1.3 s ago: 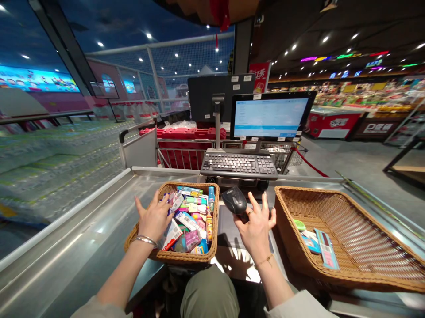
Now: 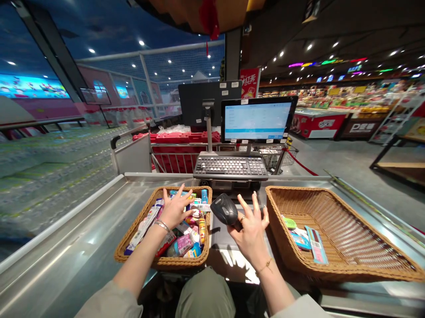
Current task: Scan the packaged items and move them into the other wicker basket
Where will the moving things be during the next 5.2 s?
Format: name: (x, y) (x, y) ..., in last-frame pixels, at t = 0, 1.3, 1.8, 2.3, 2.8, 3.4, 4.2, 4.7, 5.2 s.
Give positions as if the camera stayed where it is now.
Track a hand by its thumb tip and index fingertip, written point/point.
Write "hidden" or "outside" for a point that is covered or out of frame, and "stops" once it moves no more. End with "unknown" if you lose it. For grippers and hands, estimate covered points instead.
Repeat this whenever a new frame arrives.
black handheld barcode scanner: (225, 211) (218, 219) (224, 215) (243, 206) (275, 206) (314, 208) (337, 214) (303, 208) (265, 208)
purple and white candy bar: (201, 208) (200, 208) (203, 204) (217, 200) (244, 198) (273, 198) (315, 246) stops
left hand: (192, 210)/(196, 202) (194, 209)/(197, 201) (195, 207)/(193, 207) (208, 202)/(205, 202) (234, 199)/(231, 199) (259, 198)/(257, 198) (301, 211)/(294, 192) (265, 214)/(259, 193) (213, 211)/(209, 195)
right hand: (232, 223)/(231, 218) (230, 231)/(224, 224) (233, 226)/(228, 217) (250, 220)/(249, 212) (277, 219)/(279, 214) (310, 221)/(316, 213) (326, 223)/(346, 216) (297, 219)/(310, 208) (266, 221)/(269, 210)

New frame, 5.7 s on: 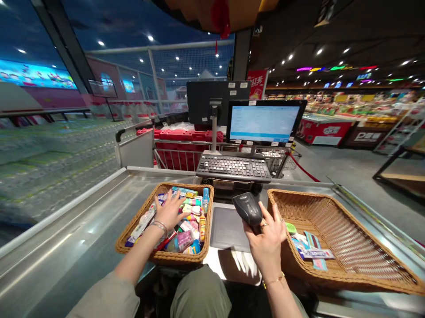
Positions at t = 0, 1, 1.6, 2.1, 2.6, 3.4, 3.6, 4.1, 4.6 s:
black handheld barcode scanner: (248, 209) (239, 210) (239, 207) (231, 210) (232, 211) (232, 213) (231, 214) (238, 212) (266, 207)
pink and white candy packet: (192, 209) (191, 211) (191, 200) (210, 194) (215, 194) (217, 193) (218, 192) (221, 192) (237, 192)
left hand: (187, 210)/(186, 200) (191, 215)/(185, 211) (188, 203)/(186, 196) (206, 199)/(205, 189) (212, 199)/(211, 188) (213, 198)/(213, 187) (214, 197)/(213, 186) (217, 194)/(216, 185) (234, 194)/(234, 184)
right hand: (247, 222)/(250, 216) (240, 223)/(242, 215) (240, 219)/(242, 211) (237, 223)/(235, 215) (240, 225)/(236, 215) (240, 227)/(236, 217) (239, 227)/(235, 218) (245, 225)/(242, 214) (268, 220)/(270, 213)

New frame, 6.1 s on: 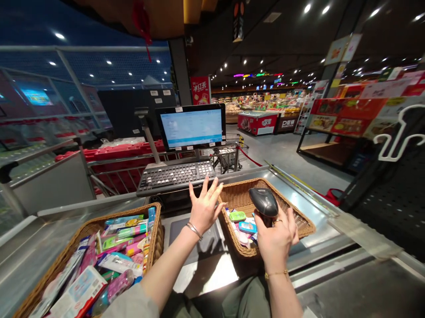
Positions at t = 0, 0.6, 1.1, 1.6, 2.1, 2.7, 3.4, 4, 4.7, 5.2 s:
black handheld barcode scanner: (264, 203) (229, 206) (199, 216) (185, 223) (178, 226) (176, 226) (176, 226) (173, 228) (174, 229) (162, 241)
slim white and lilac candy stick pack: (120, 263) (120, 263) (120, 263) (120, 263) (120, 263) (119, 266) (106, 266) (89, 257) (142, 228) (137, 234)
left hand: (225, 203)/(224, 184) (196, 214)/(193, 197) (159, 233)/(157, 214) (120, 257)/(126, 237) (114, 273)/(123, 253) (114, 267)/(119, 254) (107, 258)/(104, 257) (108, 229)/(104, 237) (135, 209)/(143, 215) (133, 224)/(135, 223)
right hand: (257, 212)/(267, 207) (226, 221)/(234, 209) (200, 230)/(203, 219) (183, 237)/(189, 230) (176, 240)/(182, 231) (174, 238)/(181, 231) (175, 239)/(181, 232) (173, 241)/(177, 232) (177, 242)/(179, 235) (170, 251)/(168, 246)

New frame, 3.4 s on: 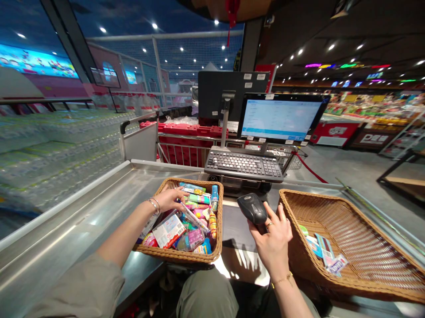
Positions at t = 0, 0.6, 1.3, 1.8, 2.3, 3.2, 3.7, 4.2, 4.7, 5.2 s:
black handheld barcode scanner: (252, 210) (250, 211) (252, 212) (238, 217) (235, 218) (241, 218) (254, 217) (275, 217) (308, 219) (338, 225)
slim white and lilac candy stick pack: (193, 216) (195, 205) (229, 199) (219, 202) (219, 202) (220, 202) (227, 206) (242, 197) (284, 196) (323, 191)
left hand: (186, 210)/(183, 208) (199, 188)/(192, 193) (218, 180)/(218, 187) (211, 192)/(208, 192) (211, 192)/(209, 191) (212, 191)/(211, 190) (217, 189)/(216, 189) (236, 187)/(232, 187) (272, 182)/(266, 182) (309, 176)/(302, 178)
right hand: (251, 221)/(255, 217) (251, 223)/(253, 216) (255, 225)/(256, 219) (246, 230)/(244, 224) (244, 231)/(242, 225) (249, 230)/(247, 224) (261, 231)/(259, 224) (280, 232)/(280, 223) (307, 232)/(312, 229) (328, 234)/(338, 237)

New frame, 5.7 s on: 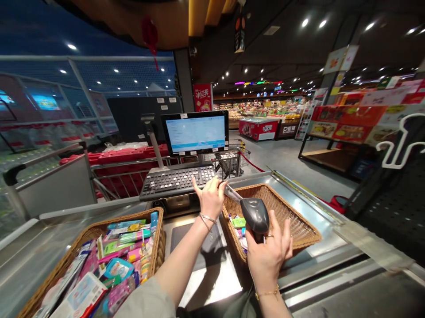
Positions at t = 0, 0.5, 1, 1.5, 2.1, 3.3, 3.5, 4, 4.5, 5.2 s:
black handheld barcode scanner: (255, 216) (253, 216) (235, 217) (203, 227) (185, 234) (178, 237) (177, 237) (177, 236) (170, 242) (164, 246)
yellow wrapped lollipop: (144, 269) (144, 269) (144, 269) (144, 269) (144, 269) (144, 269) (142, 275) (140, 262) (131, 239) (139, 226)
left hand: (226, 183)/(226, 184) (232, 193)/(224, 177) (210, 213)/(203, 193) (181, 235)/(174, 212) (141, 255)/(137, 229) (141, 269)/(147, 262) (138, 271)/(145, 264) (134, 265)/(137, 262) (127, 233)/(130, 233) (137, 220)/(139, 220)
right hand: (246, 226)/(258, 219) (245, 227)/(258, 219) (229, 230)/(240, 223) (203, 241)/(208, 229) (185, 249)/(190, 240) (179, 250)/(182, 242) (179, 250)/(181, 242) (179, 250)/(182, 243) (175, 254)/(175, 247) (171, 259)/(169, 253)

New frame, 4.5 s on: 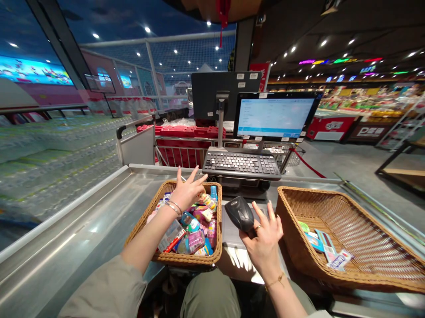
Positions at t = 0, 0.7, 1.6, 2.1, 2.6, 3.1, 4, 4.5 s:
black handheld barcode scanner: (240, 215) (235, 217) (240, 215) (258, 213) (285, 213) (314, 214) (381, 228) (361, 223)
yellow wrapped lollipop: (207, 201) (216, 192) (220, 191) (233, 193) (255, 194) (277, 200) (337, 233) (337, 233)
left hand: (200, 194)/(203, 195) (210, 186)/(211, 186) (213, 187)/(215, 186) (225, 187)/(226, 186) (245, 188)/(246, 187) (267, 193)/(268, 190) (309, 202)/(329, 191) (298, 204)/(306, 186)
right hand: (245, 227)/(245, 221) (242, 230)/(240, 224) (248, 228)/(246, 221) (263, 226)/(262, 216) (285, 227)/(288, 221) (309, 225)/(317, 227) (361, 232)/(388, 234) (349, 231)/(368, 228)

